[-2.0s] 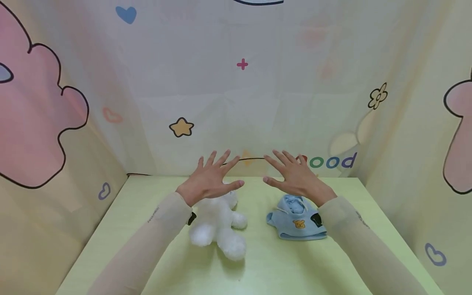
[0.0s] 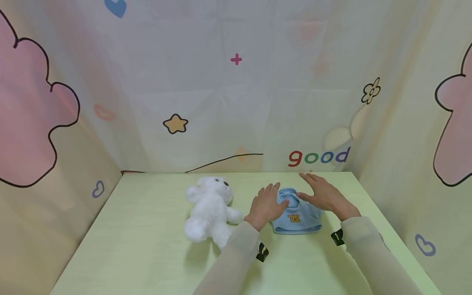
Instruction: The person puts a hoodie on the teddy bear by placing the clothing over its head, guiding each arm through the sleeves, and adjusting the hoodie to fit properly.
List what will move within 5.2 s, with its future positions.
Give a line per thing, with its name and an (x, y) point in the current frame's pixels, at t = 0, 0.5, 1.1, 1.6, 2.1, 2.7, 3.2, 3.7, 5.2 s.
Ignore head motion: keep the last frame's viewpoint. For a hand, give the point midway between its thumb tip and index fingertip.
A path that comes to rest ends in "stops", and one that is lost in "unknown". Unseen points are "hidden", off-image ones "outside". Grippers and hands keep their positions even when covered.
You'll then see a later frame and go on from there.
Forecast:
small light blue hoodie: (294, 215) (294, 215) (294, 214) (294, 215) (295, 213) (295, 198) (291, 183) (276, 176) (223, 189)
left hand: (283, 188) (281, 196) (278, 204) (276, 208) (277, 202) (277, 188) (272, 174) (259, 163) (211, 169)
right hand: (298, 182) (300, 192) (300, 203) (301, 204) (304, 199) (307, 186) (305, 174) (294, 168) (243, 180)

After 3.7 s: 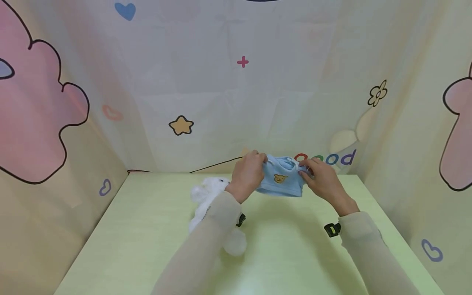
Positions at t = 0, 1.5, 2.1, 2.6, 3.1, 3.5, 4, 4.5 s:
white teddy bear: (204, 202) (204, 202) (204, 202) (207, 217) (210, 214) (234, 212) (245, 214) (247, 212)
small light blue hoodie: (281, 177) (228, 190) (222, 198) (217, 196) (218, 194) (237, 190) (245, 191) (248, 192)
left hand: (264, 164) (216, 169) (210, 180) (200, 184) (202, 184) (219, 184) (226, 185) (235, 197)
right hand: (298, 169) (248, 180) (242, 192) (237, 195) (239, 193) (257, 187) (265, 188) (266, 184)

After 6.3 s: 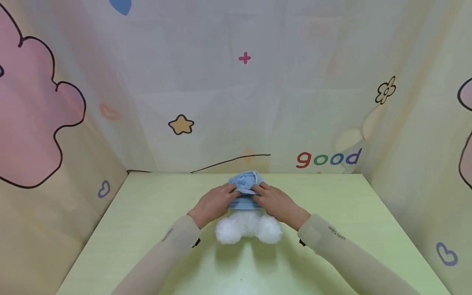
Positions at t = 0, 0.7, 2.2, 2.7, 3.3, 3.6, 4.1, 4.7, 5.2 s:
white teddy bear: (249, 222) (249, 222) (249, 222) (249, 222) (249, 222) (249, 222) (255, 213) (253, 212) (251, 209)
small light blue hoodie: (246, 191) (246, 185) (253, 156) (256, 162) (254, 167) (253, 170) (253, 170) (252, 173) (251, 175)
left hand: (237, 195) (240, 184) (246, 161) (247, 167) (244, 172) (245, 178) (247, 179) (244, 185) (246, 183)
right hand: (259, 196) (259, 180) (265, 161) (267, 169) (266, 176) (265, 179) (263, 180) (264, 182) (260, 186)

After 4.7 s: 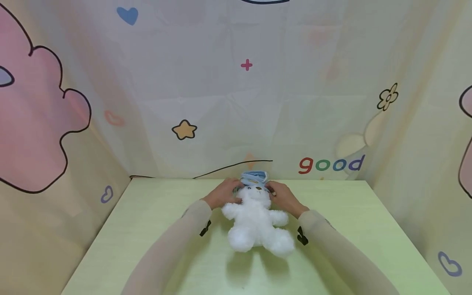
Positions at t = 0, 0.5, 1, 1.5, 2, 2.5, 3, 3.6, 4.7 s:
small light blue hoodie: (254, 179) (253, 180) (253, 182) (253, 185) (250, 185) stops
right hand: (267, 188) (262, 191) (262, 196) (262, 198) (263, 195) (265, 196) (264, 196) (264, 196) (261, 196)

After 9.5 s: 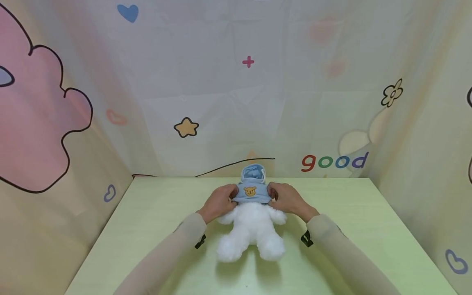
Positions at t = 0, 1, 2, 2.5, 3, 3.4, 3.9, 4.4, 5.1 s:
small light blue hoodie: (251, 188) (250, 191) (250, 196) stops
right hand: (270, 196) (260, 198) (259, 202) (265, 201) (260, 199) (259, 197) (261, 202) (262, 202) (266, 200)

